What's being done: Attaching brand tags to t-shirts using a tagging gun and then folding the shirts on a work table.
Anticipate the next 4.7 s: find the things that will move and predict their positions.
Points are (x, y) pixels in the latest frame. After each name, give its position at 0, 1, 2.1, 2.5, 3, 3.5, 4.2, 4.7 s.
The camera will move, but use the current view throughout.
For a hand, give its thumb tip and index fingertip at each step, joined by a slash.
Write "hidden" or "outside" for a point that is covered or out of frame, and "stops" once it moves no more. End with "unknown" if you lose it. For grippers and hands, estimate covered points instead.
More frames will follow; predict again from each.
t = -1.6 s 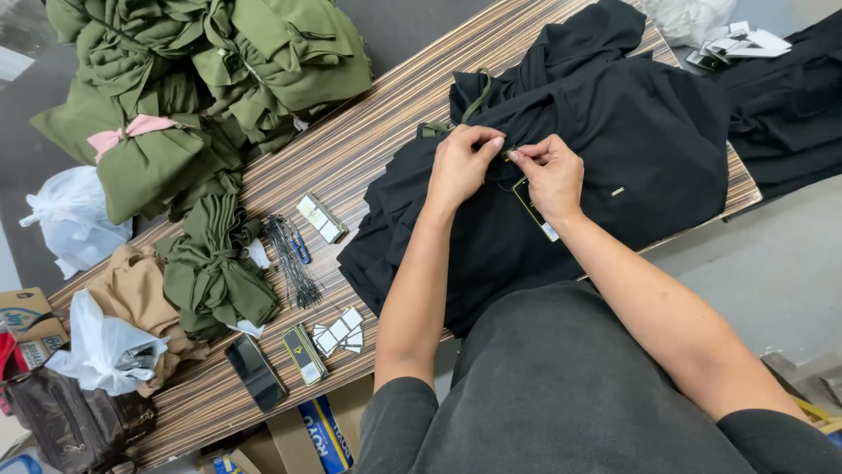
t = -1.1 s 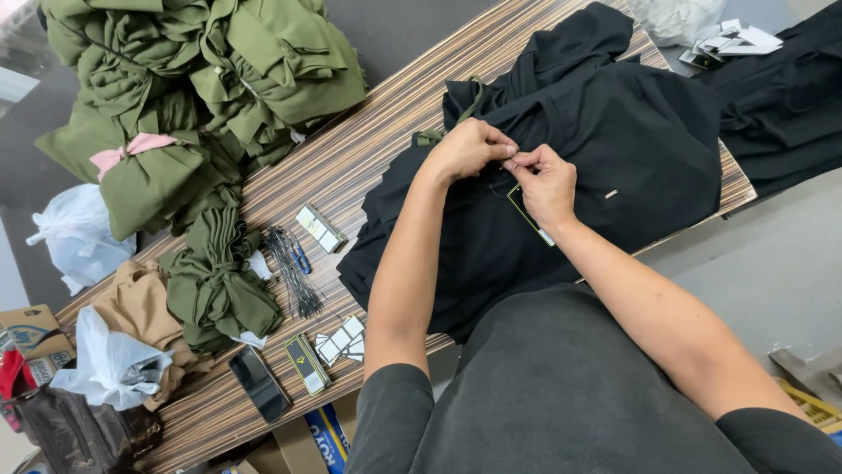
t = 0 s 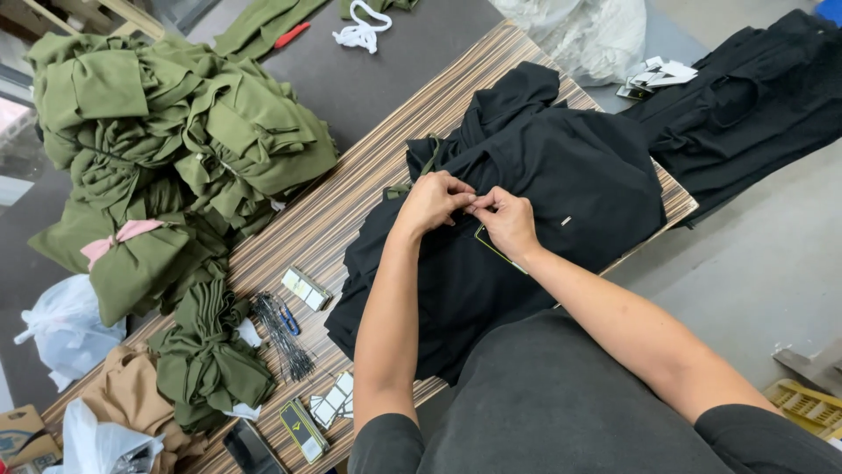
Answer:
black t-shirt: (526, 217) (526, 217) (526, 217) (526, 217) (526, 217) (508, 237) (504, 240) (508, 255)
black and yellow hang tag: (497, 248) (505, 245) (504, 246) (504, 246) (511, 244) (511, 244) (514, 247) (527, 256)
left hand: (473, 199)/(475, 195) (467, 195)/(471, 193) (469, 196)/(472, 195) (475, 200)/(476, 200) (444, 206)/(441, 192) (446, 366)/(424, 372) (448, 389)/(447, 398) (425, 439)/(431, 442)
right hand: (469, 208)/(475, 206) (470, 210)/(477, 207) (474, 208)/(477, 206) (483, 203)/(477, 201) (496, 208)/(502, 181) (653, 215)/(660, 215) (677, 215)/(681, 217) (720, 210)/(706, 202)

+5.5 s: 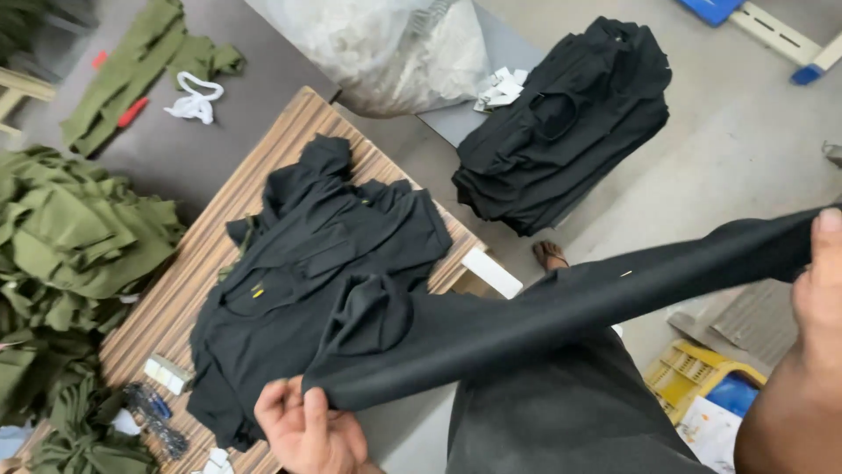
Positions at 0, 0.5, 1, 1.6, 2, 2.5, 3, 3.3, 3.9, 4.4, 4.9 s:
black t-shirt: (553, 316) (614, 82) (568, 119) (566, 131) stops
black t-shirt: (309, 270) (309, 270) (309, 270) (309, 270) (309, 270) (278, 322) (299, 321) (294, 328) (290, 338) (286, 346) (300, 346)
left hand: (317, 397)/(292, 385) (403, 136)/(362, 135) (516, 215)/(488, 215) (530, 267)/(525, 272) (411, 297)/(412, 294) (202, 417)/(197, 412) (222, 344)/(189, 322) (205, 377)/(188, 362) unknown
right hand: (831, 210)/(826, 199) outside (729, 36)/(749, 28) (638, 176)/(643, 178) (469, 203)/(467, 201) (360, 226)/(366, 226) (336, 271)/(315, 215) (332, 243)/(313, 230) unknown

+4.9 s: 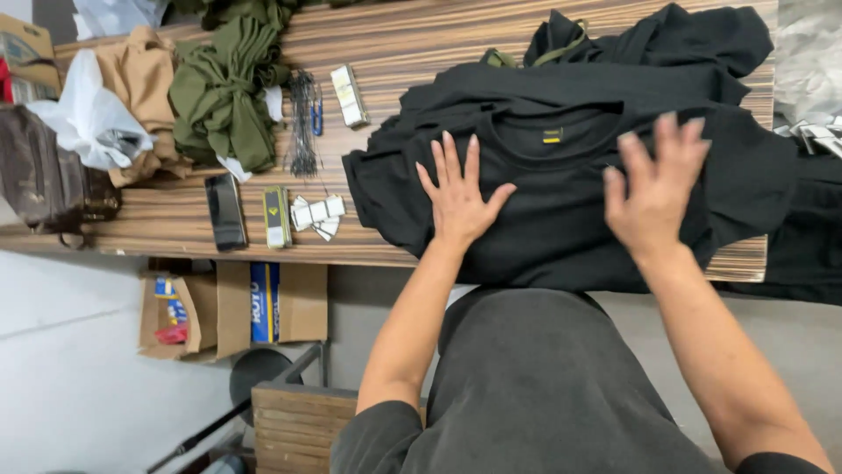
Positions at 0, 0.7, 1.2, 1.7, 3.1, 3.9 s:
black t-shirt: (553, 204) (525, 193) stops
black and yellow hang tag: (275, 217) (275, 217) (275, 217) (275, 217) (281, 215) (258, 212)
white three-panel tag card: (318, 211) (318, 211) (318, 211) (341, 205) (482, 246) (487, 236)
left hand: (515, 186)/(474, 137) (471, 177)/(457, 144) (342, 120)/(344, 128) (343, 214)/(327, 200) (275, 206)/(259, 211) (250, 206)/(251, 206)
right hand: (606, 168)/(623, 133) (542, 176)/(550, 148) (552, 175)/(558, 146) (547, 174)/(559, 146) (481, 244)/(472, 226) (487, 230)/(487, 223)

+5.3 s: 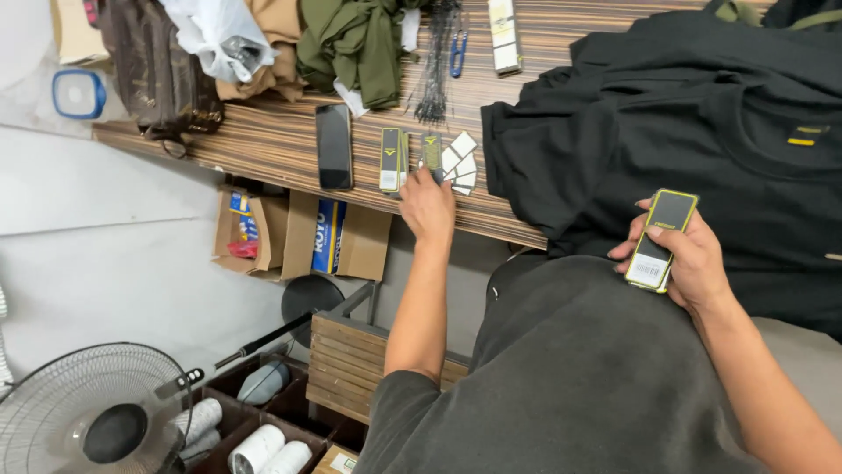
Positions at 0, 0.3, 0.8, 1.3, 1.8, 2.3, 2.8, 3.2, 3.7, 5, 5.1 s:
black and yellow hang tag: (660, 240) (659, 241) (659, 241) (669, 251) (676, 254) (668, 247) (715, 263) (737, 272) (762, 296) (789, 305) (792, 303)
black and yellow hang tag: (432, 158) (433, 156) (371, 153) stops
thin black tag string: hidden hidden hidden hidden (419, 86) (516, 129) (710, 215) hidden hidden outside outside
left hand: (446, 179)/(423, 168) (430, 187)/(426, 173) (354, 170)/(356, 162) (429, 84)/(421, 91) (410, 78)/(410, 87) (509, 93)/(507, 85) (699, 203)/(697, 202) (726, 243)/(727, 222) (744, 271)/(749, 267) outside outside
right hand: (650, 229)/(644, 205) (645, 230)/(635, 205) (647, 224)/(634, 200) (662, 234)/(664, 202) (673, 234)/(674, 204) (656, 229)/(650, 195) (707, 234)/(697, 236) (736, 246)/(729, 243) (774, 272)/(750, 279) (827, 287)/(822, 261) (829, 287)/(822, 262)

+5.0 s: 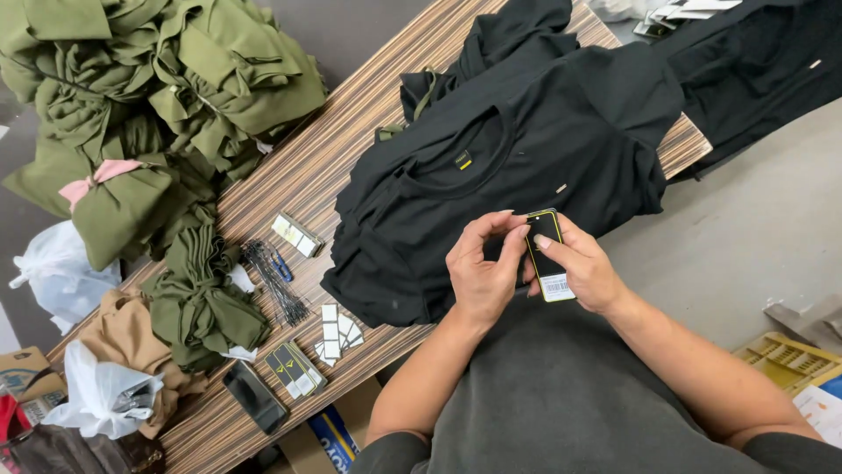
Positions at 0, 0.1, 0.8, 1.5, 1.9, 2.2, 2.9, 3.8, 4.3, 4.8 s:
black and yellow hang tag: (550, 255) (547, 254) (531, 247) (537, 259) (542, 269) (539, 268) (529, 263) (502, 282) (526, 237) (503, 217)
thin black tag string: (521, 219) (521, 218) hidden hidden (498, 337) (492, 341) hidden (450, 362) (466, 265) (478, 195)
left hand: (526, 228)/(508, 214) (525, 228)/(509, 215) (511, 222)/(507, 219) (517, 239)/(515, 240) (526, 261)/(538, 265) (524, 252)/(526, 255) (519, 251)/(518, 243) (492, 275)/(487, 266) (512, 234)/(502, 225) (466, 209)/(460, 207)
right hand: (536, 239)/(520, 229) (534, 240)/(518, 231) (518, 245)/(511, 236) (547, 244)/(525, 242) (552, 244)/(518, 239) (548, 252)/(512, 250) (531, 252)/(510, 259) (506, 273)/(486, 261) (520, 229)/(498, 217) (494, 176)/(494, 183)

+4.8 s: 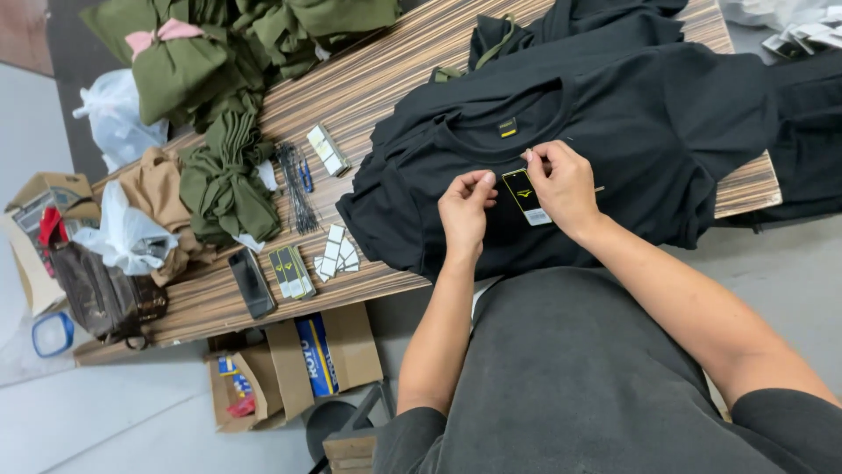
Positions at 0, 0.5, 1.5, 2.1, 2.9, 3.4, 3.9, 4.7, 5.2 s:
thin black tag string: (510, 166) (499, 154) (502, 146) (505, 146) (498, 144) (497, 138) (508, 143) (514, 134) (516, 134)
left hand: (493, 176)/(489, 172) (463, 165)/(447, 165) (492, 143)/(485, 143) (492, 151)/(491, 152) (490, 147)/(490, 150) (495, 150)/(494, 151) (500, 145)/(500, 144) (505, 135)/(499, 122) (519, 118)/(518, 117)
right hand: (533, 151)/(530, 158) (534, 142)/(537, 146) (511, 128)/(522, 129) (512, 123)/(523, 127) (510, 126)/(520, 128) (511, 116)/(524, 125) (511, 123)/(521, 128) (516, 130)/(522, 128) (517, 134)/(522, 133)

